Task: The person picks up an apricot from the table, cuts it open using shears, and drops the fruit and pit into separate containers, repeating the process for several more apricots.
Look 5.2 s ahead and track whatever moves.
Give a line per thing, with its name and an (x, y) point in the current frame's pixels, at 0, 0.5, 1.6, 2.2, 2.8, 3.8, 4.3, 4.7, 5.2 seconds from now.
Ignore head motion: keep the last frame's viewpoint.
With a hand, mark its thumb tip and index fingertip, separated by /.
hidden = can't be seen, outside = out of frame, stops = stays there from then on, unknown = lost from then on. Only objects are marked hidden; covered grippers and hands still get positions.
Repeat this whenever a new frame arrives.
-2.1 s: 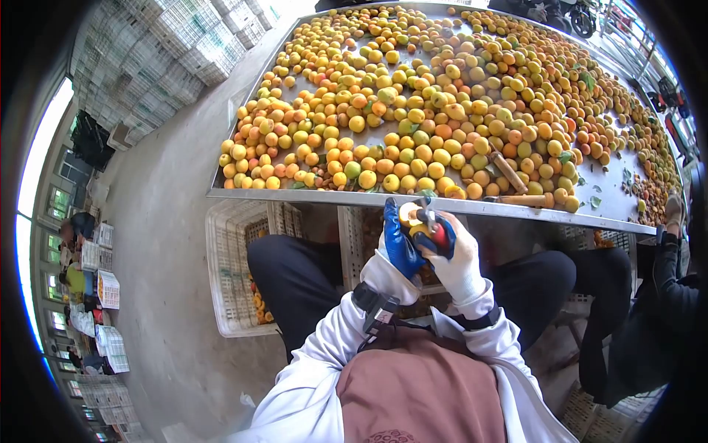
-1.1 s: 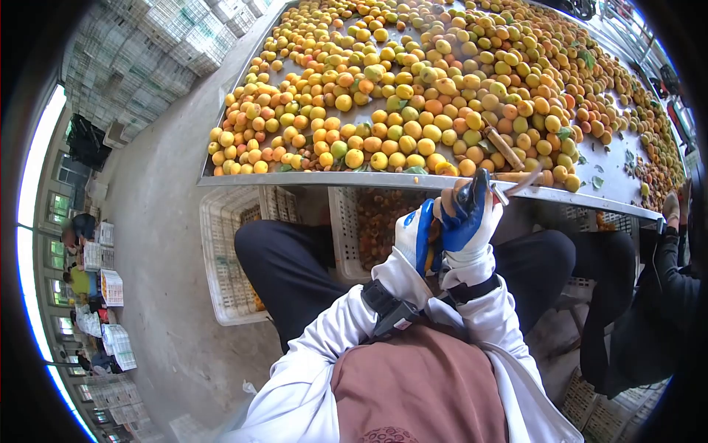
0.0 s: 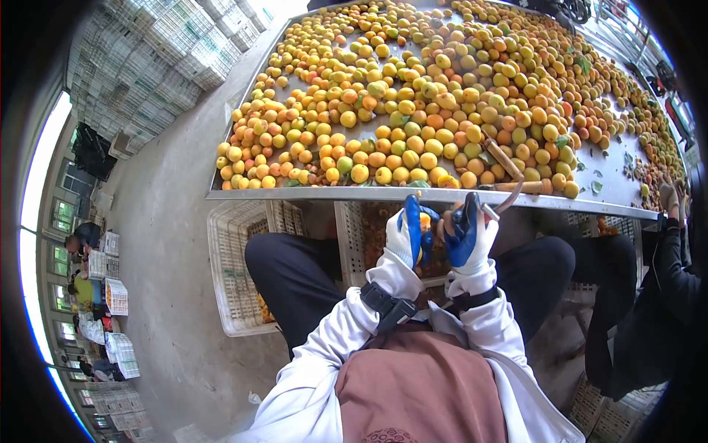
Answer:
red-handled curved knife: (489, 213) (430, 227) (468, 216) (483, 202) (404, 240) (424, 233) (421, 228) (413, 234) (418, 234)
orange apricot: (425, 230) (418, 215) hidden hidden hidden hidden hidden hidden hidden
yellow-orange apricot: hidden hidden hidden (447, 122) (367, 213) (404, 219) (410, 221) (404, 222) (411, 221)
left hand: (412, 201)/(431, 214) (410, 197)/(421, 192) (408, 125)/(412, 84) (452, 134)/(454, 108) (371, 227)/(356, 165) (406, 230)/(409, 207) (412, 219)/(417, 218) (411, 218)/(409, 224) (408, 215)/(416, 214)
right hand: (469, 200)/(459, 211) (415, 236)/(422, 219) (462, 221)/(467, 211) (476, 219)/(477, 203) (408, 260)/(403, 243) (414, 254)/(416, 242) (413, 254)/(416, 236) (408, 250)/(406, 262) (412, 251)/(411, 242)

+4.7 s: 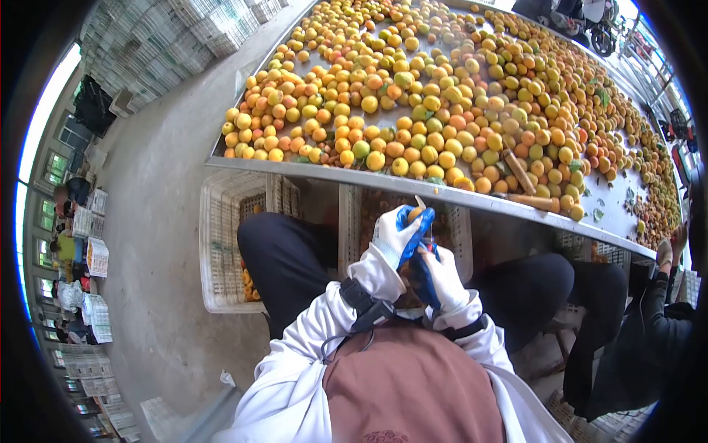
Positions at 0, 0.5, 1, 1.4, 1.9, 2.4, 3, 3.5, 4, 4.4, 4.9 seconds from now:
red-handled curved knife: (427, 230) (432, 231) (432, 232) (435, 236) (456, 214) (453, 215) (466, 213) (515, 205) (513, 204) (514, 207) (510, 203)
yellow-orange apricot: (418, 217) (427, 217) (425, 214) (428, 214) (435, 242) (436, 248) (413, 226) (439, 238) (444, 246) (444, 250) (438, 252)
left hand: (426, 214)/(422, 220) (426, 211)/(433, 211) (436, 211)/(431, 218) (429, 213)/(434, 213) (441, 254)/(436, 222) (436, 227)/(438, 223) (392, 196)/(426, 201) (427, 216)/(439, 235) (438, 223)/(442, 237) (440, 224)/(444, 242) (447, 234)/(449, 242)
right hand: (420, 246)/(416, 258) (423, 248)/(423, 239) (423, 244)/(416, 249) (422, 248)/(420, 248) (452, 230)/(442, 227) (444, 243)/(435, 231) (446, 224)/(451, 207) (504, 189)/(486, 195) (502, 188)/(490, 198) (500, 191)/(487, 201) (491, 194)/(484, 215)

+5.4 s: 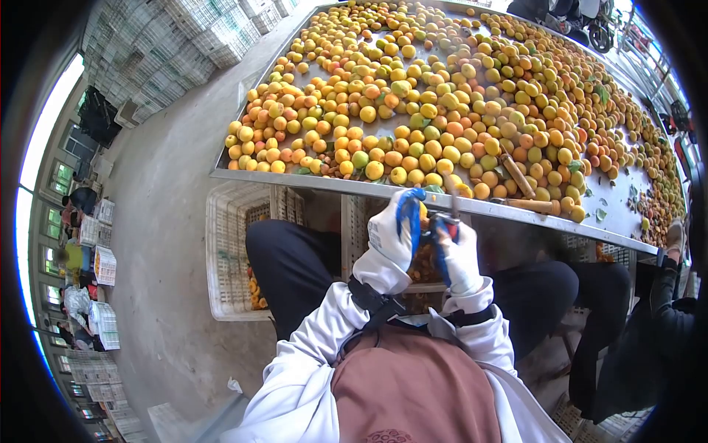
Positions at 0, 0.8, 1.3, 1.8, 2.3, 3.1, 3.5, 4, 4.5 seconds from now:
red-handled curved knife: (455, 217) (458, 226) (481, 212) (477, 219) (427, 235) (442, 232) (435, 234) (431, 233) (425, 231)
yellow-orange apricot: (423, 217) (238, 232) hidden hidden hidden hidden hidden hidden hidden
yellow apricot: hidden hidden hidden (444, 132) (403, 206) (427, 202) (424, 217) (420, 213) (416, 214)
left hand: (417, 203)/(419, 197) (250, 192)/(239, 175) (452, 105)/(461, 89) (445, 147)/(452, 117) (403, 221)/(414, 180) (431, 211)/(440, 202) (421, 232)/(424, 200) (434, 221)/(433, 205) (417, 210)/(429, 201)
right hand: (435, 224)/(431, 220) (452, 237)/(459, 226) (477, 234)/(482, 214) (471, 232)/(473, 218) (426, 253)/(426, 243) (436, 249)/(427, 237) (430, 251)/(420, 246) (421, 252)/(416, 244) (415, 248)/(412, 249)

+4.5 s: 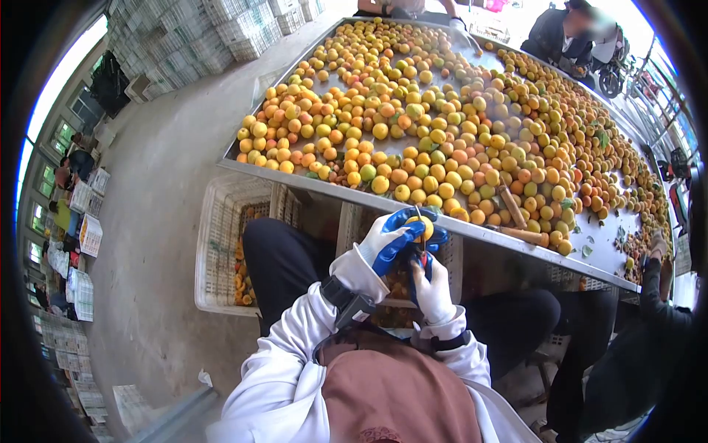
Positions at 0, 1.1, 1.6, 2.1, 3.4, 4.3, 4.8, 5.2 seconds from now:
red-handled curved knife: (424, 246) (448, 254) (490, 241) (491, 254) (497, 249) (445, 242) (475, 245) (430, 257)
yellow apricot: (419, 228) (419, 246) (415, 262) (432, 277) (424, 246) stops
left hand: (421, 225)/(432, 218) (401, 229)/(420, 226) (408, 238)/(426, 250) (432, 255)/(437, 263) (421, 236)/(429, 242) (431, 239)/(433, 220) (416, 222)/(430, 238) (421, 231)/(427, 232)
right hand: (413, 260)/(410, 262) (433, 260)/(441, 248) (476, 239)/(463, 235) (478, 241)/(466, 238) (484, 243)/(472, 249) (423, 255)/(428, 245) (450, 253)/(449, 245) (425, 262)/(437, 240)

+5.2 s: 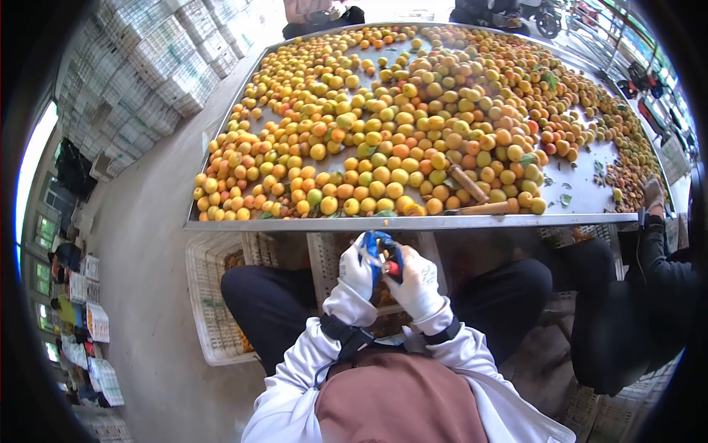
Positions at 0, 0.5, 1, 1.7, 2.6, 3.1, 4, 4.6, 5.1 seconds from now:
red-handled curved knife: (387, 264) (393, 250) (414, 260) (418, 241) (433, 244) (389, 254) (396, 255) (394, 259) (381, 264)
yellow apricot: (379, 255) (381, 256) (362, 250) hidden hidden hidden hidden hidden hidden
yellow apricot: hidden hidden hidden hidden (396, 169) (369, 219) (381, 232) (377, 242) (365, 246)
left hand: (373, 240)/(381, 239) (374, 243)/(384, 247) (352, 232)/(368, 242) (350, 161)/(350, 127) (387, 167)/(394, 156) (361, 220)/(372, 205) (380, 238)/(376, 210) (383, 260)/(382, 227) (377, 251)/(375, 243)
right hand: (385, 270)/(389, 246) (380, 264)/(389, 255) (385, 267)/(385, 257) (416, 259)/(420, 243) (424, 254)/(426, 245) (384, 271)/(384, 264) (392, 269)/(389, 260) (384, 275)/(380, 266) (375, 278)/(367, 284)

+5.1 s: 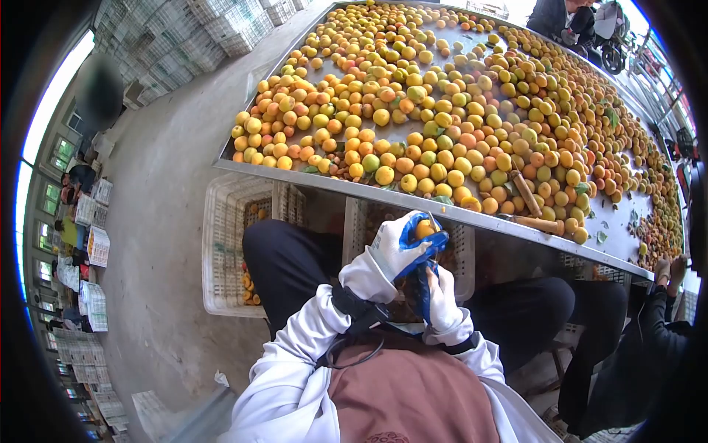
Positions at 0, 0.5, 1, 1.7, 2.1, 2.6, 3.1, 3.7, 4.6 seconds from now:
red-handled curved knife: (433, 253) (437, 240) (446, 248) (477, 246) (465, 242) (469, 243) (454, 245) (471, 239) (444, 203)
yellow apricot: (426, 230) (432, 224) (439, 229) (410, 216) (449, 247) (448, 254) (435, 258) (441, 253) (382, 233)
left hand: (439, 239)/(435, 230) (440, 231)/(443, 214) (445, 228)/(445, 218) (407, 206)/(417, 206) (442, 240)/(447, 242) (443, 242)/(447, 246) (433, 243)/(437, 248) (433, 252)/(439, 244) (370, 224)/(393, 224)
right hand: (423, 266)/(412, 269) (425, 257)/(416, 259) (430, 260)/(435, 257) (450, 254)/(459, 246) (444, 256)/(453, 242) (447, 260)/(457, 237) (441, 263)/(443, 242) (452, 251)/(452, 241) (420, 204)/(412, 202)

